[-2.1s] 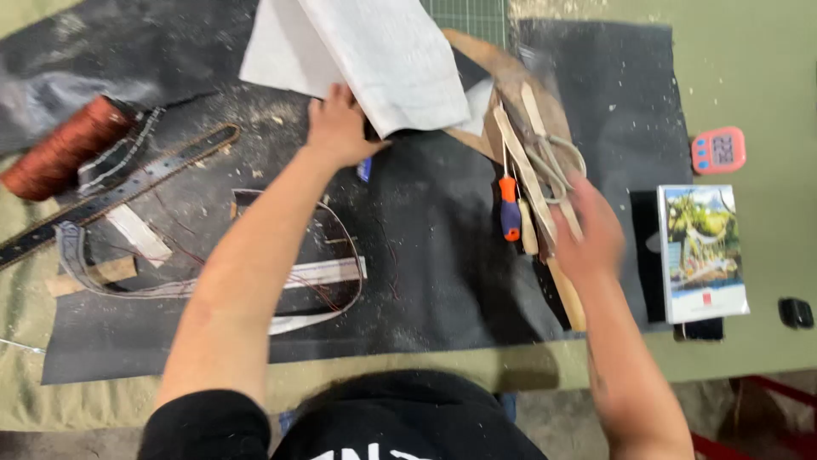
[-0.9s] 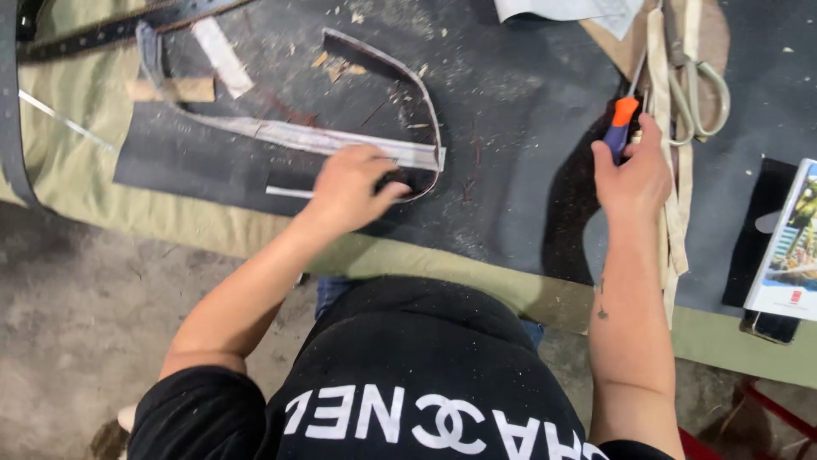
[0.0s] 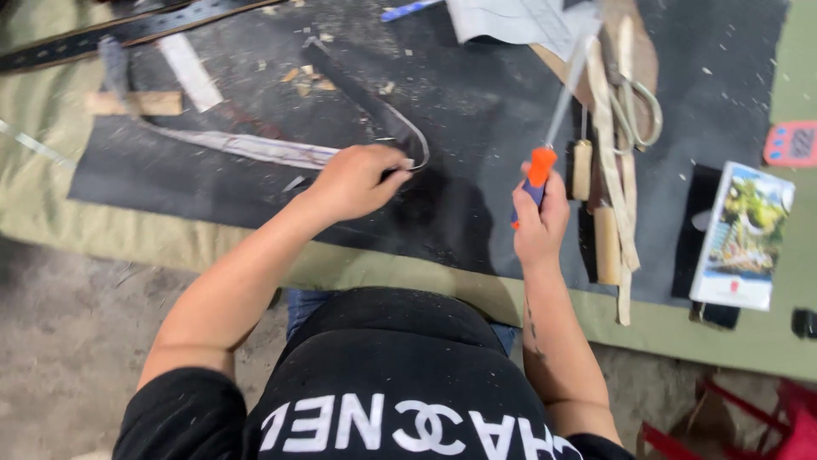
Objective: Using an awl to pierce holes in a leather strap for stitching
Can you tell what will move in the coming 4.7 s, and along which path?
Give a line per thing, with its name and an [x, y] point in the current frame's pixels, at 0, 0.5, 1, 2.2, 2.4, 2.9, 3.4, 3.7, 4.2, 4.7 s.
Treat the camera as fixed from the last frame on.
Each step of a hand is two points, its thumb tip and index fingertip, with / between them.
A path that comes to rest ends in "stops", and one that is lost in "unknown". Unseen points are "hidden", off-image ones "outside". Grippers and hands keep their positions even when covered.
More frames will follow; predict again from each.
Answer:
black leather strap with red stitching: [419, 160] [413, 168] [410, 165] [420, 154] [434, 183] [405, 171] [403, 133] [424, 139] [427, 130] [423, 136]
orange and blue screwdriver: [543, 160] [558, 153] stops
wooden-handled awl: [582, 156] [581, 151] [586, 162] [456, 167] [462, 176] [535, 155] [574, 117] [549, 118] [457, 136] [453, 122]
left hand: [405, 175]/[406, 171] [379, 199]/[381, 181] [357, 205]/[354, 194] [437, 183]/[449, 181] [427, 178]/[437, 174] [417, 177]/[422, 160] [417, 129]/[423, 120] [414, 143]/[416, 138] [412, 135]/[420, 129] [411, 127]/[414, 131]
right hand: [519, 192]/[524, 170] [567, 171]/[587, 151] [582, 185]/[570, 148] [443, 184]/[443, 167] [443, 196]/[445, 177] [513, 176]/[523, 159] [538, 130]/[564, 117] [538, 123]/[549, 116] [444, 142]/[455, 137] [432, 131]/[439, 123]

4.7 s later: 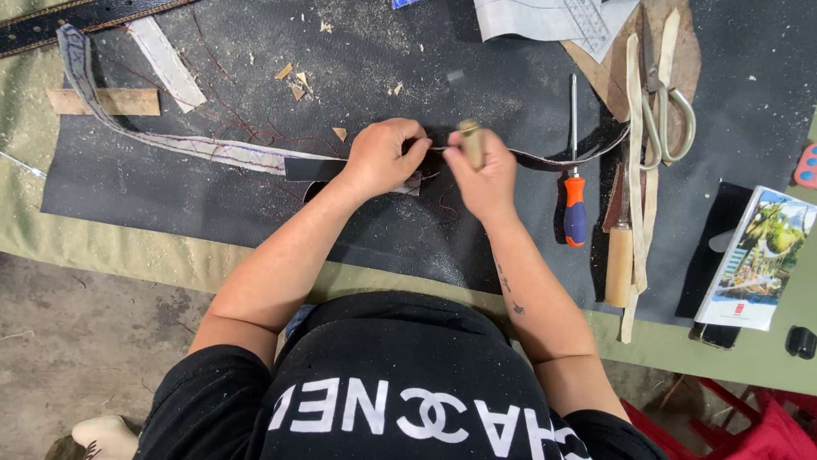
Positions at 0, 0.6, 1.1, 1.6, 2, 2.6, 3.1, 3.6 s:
black leather strap with red stitching: [437, 151] [442, 149] [447, 156] [458, 147] [464, 179] [460, 163] stops
wooden-handled awl: [471, 138] [480, 139] [481, 137] [561, 149] [562, 183] [478, 200] [477, 193] [476, 178]
left hand: [424, 141]/[427, 143] [420, 131]/[438, 117] [431, 171]/[449, 118] [417, 170]/[426, 165] [445, 212]/[451, 204] [439, 175]/[442, 180] stops
right hand: [448, 147]/[456, 139] [455, 146]/[460, 139] [452, 150]/[458, 147] [529, 148]/[531, 150] [531, 182]/[533, 186] [467, 210]/[473, 216] [463, 208]/[467, 213] [456, 186]/[452, 180]

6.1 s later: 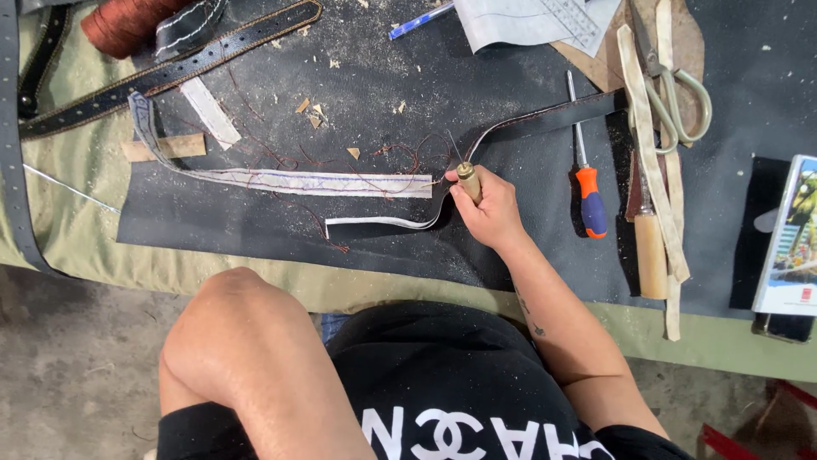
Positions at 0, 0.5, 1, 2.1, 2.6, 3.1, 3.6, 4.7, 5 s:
wooden-handled awl: [467, 178] [478, 172] [492, 149] [478, 214] [472, 215] stops
right hand: [456, 186]/[450, 179] [460, 181]/[454, 174] [469, 165]/[471, 166] [477, 222]/[479, 209] [470, 227]/[476, 209] [462, 224]/[468, 204] stops

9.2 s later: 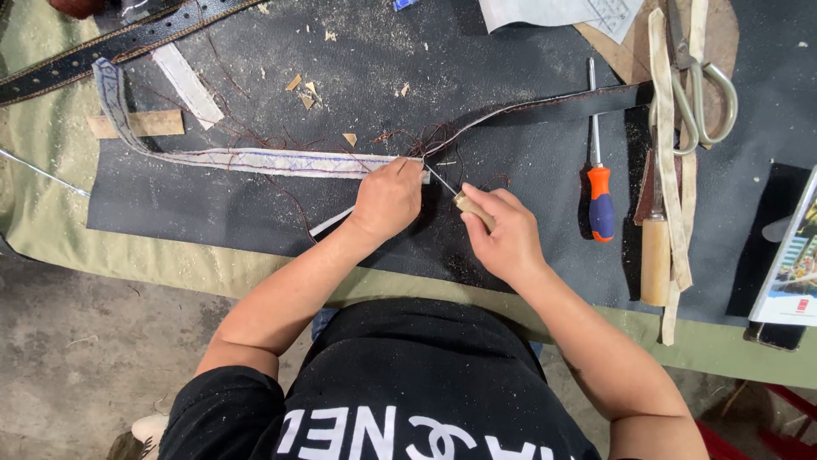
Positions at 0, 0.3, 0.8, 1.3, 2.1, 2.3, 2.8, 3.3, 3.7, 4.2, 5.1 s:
left hand: [423, 172]/[417, 172] [423, 173]/[416, 175] [422, 173]/[416, 176] [421, 174]/[417, 175] [425, 175]/[422, 175] [414, 160]/[421, 158] [433, 160]/[437, 154] [424, 152]/[427, 152] [424, 156]/[425, 154] [412, 156]/[420, 140] [435, 167]/[436, 152]

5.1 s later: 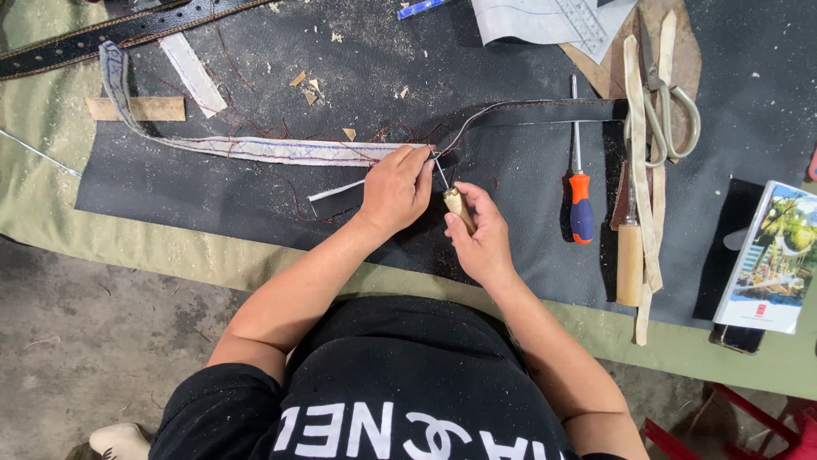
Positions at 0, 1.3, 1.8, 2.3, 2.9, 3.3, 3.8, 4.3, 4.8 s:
left hand: [432, 163]/[433, 150] [421, 158]/[423, 160] [419, 158]/[422, 160] [422, 157]/[424, 158] [415, 155]/[415, 153] [410, 150]/[415, 153] [416, 153]/[419, 152] [420, 157]/[420, 157] [422, 156]/[421, 157]

